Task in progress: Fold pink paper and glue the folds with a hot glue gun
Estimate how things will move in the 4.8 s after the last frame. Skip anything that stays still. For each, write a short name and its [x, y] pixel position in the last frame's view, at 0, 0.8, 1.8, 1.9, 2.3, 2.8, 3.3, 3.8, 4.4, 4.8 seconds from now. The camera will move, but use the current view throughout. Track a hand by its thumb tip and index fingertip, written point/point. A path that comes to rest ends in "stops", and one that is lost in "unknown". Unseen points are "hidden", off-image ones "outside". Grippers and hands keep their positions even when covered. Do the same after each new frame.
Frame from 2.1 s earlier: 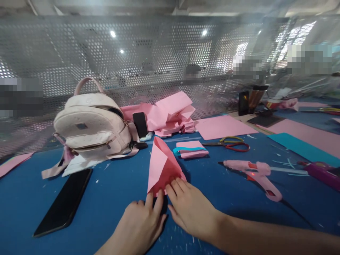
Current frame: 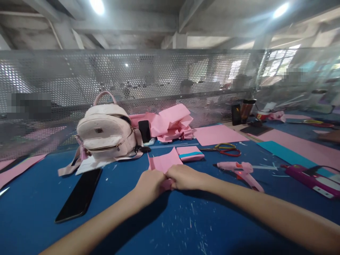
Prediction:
folded pink paper box: [165, 168] [164, 168] [164, 157] [164, 157] [160, 157] [162, 155] [159, 156] [160, 157] [160, 155] [163, 153]
left hand: [169, 186]/[164, 186] [155, 185]/[161, 181] [160, 155]/[162, 141] [160, 155]/[163, 142] [144, 141]/[147, 130] [172, 172]/[149, 137] [160, 159]/[150, 138] [158, 160]/[158, 141] [159, 158]/[159, 140] [161, 163]/[163, 147]
right hand: [173, 186]/[170, 184] [175, 183]/[174, 181] [163, 160]/[163, 165] [163, 160]/[163, 166] [162, 159]/[164, 164] [163, 151]/[158, 151] [158, 161]/[152, 158] [158, 162]/[152, 157] [157, 158]/[154, 153] [160, 156]/[159, 153]

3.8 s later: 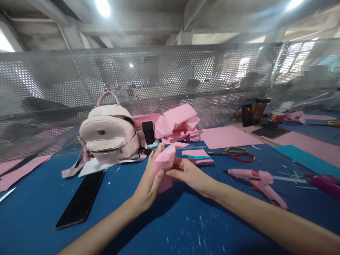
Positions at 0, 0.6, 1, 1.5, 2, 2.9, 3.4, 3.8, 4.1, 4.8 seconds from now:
folded pink paper box: [165, 166] [165, 164] [168, 161] [163, 157] [163, 156] [171, 193] [180, 195] [186, 216] [167, 242] [160, 248]
left hand: [163, 169]/[162, 147] [163, 167]/[164, 146] [165, 172]/[168, 154] [159, 167]/[168, 157] [164, 171]/[173, 162] [173, 221]/[169, 223] [178, 235]/[179, 240] [175, 225]/[171, 236] [155, 206]/[155, 221] [159, 200]/[158, 208]
right hand: [162, 173]/[156, 165] [162, 168]/[158, 160] [164, 165]/[164, 161] [161, 171]/[168, 169] [165, 165]/[172, 166] [189, 211]/[191, 218] [195, 234]/[190, 236] [196, 225]/[193, 234] [187, 212]/[180, 211] [170, 200]/[175, 203]

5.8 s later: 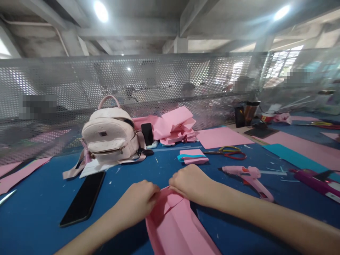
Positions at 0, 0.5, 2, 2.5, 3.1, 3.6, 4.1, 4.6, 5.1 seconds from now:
folded pink paper box: [176, 227] [170, 215] [178, 219] [178, 221] [178, 221] [186, 226] [178, 216] [178, 215] [166, 212]
left hand: [153, 193]/[153, 204] [154, 195]/[153, 202] [153, 201]/[159, 204] [153, 201]/[159, 203] [163, 197]/[164, 199] [168, 207]/[170, 213] [160, 192]/[161, 197] [158, 190]/[160, 193] [151, 192]/[156, 190]

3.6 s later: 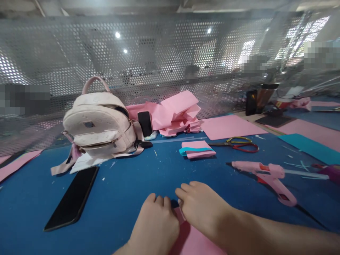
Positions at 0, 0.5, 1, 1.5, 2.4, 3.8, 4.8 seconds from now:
folded pink paper box: [190, 241] [180, 229] [181, 226] [165, 224] [165, 225] [173, 234] [175, 233]
pink hot glue gun: [267, 171] [267, 171] [267, 171] [267, 171] [267, 171] [268, 172] [278, 175]
left hand: [169, 215]/[170, 221] [158, 197]/[160, 202] [156, 193]/[159, 196] [146, 197]/[153, 195] [150, 195]/[156, 196] [147, 199]/[156, 196] [149, 209]/[171, 177]
right hand: [182, 207]/[186, 216] [188, 190]/[185, 195] [185, 184]/[181, 188] [175, 234]/[175, 216] [180, 211]/[170, 200] [266, 175]/[267, 189] [266, 183]/[268, 192]

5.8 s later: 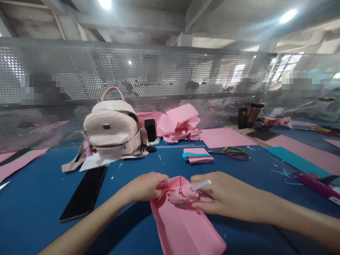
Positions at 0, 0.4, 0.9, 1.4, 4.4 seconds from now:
pink hot glue gun: [186, 195] [178, 196] [180, 193] [181, 192] [251, 172]
right hand: [191, 204]/[201, 205] [187, 205]/[194, 210] [186, 201]/[190, 203] [186, 199]/[188, 202] [242, 202]/[238, 200]

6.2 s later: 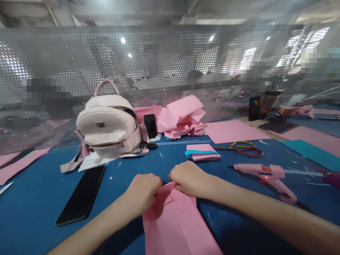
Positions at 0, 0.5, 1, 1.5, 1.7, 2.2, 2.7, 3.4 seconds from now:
left hand: [150, 195]/[154, 195] [157, 188]/[159, 191] [158, 189]/[157, 193] [149, 194]/[156, 193] stops
right hand: [178, 182]/[176, 184] [178, 181]/[176, 184] [185, 198]/[182, 207] [183, 201]/[179, 205] [184, 206]/[182, 212] [185, 201]/[175, 205] [187, 202]/[177, 207] [191, 203]/[181, 211]

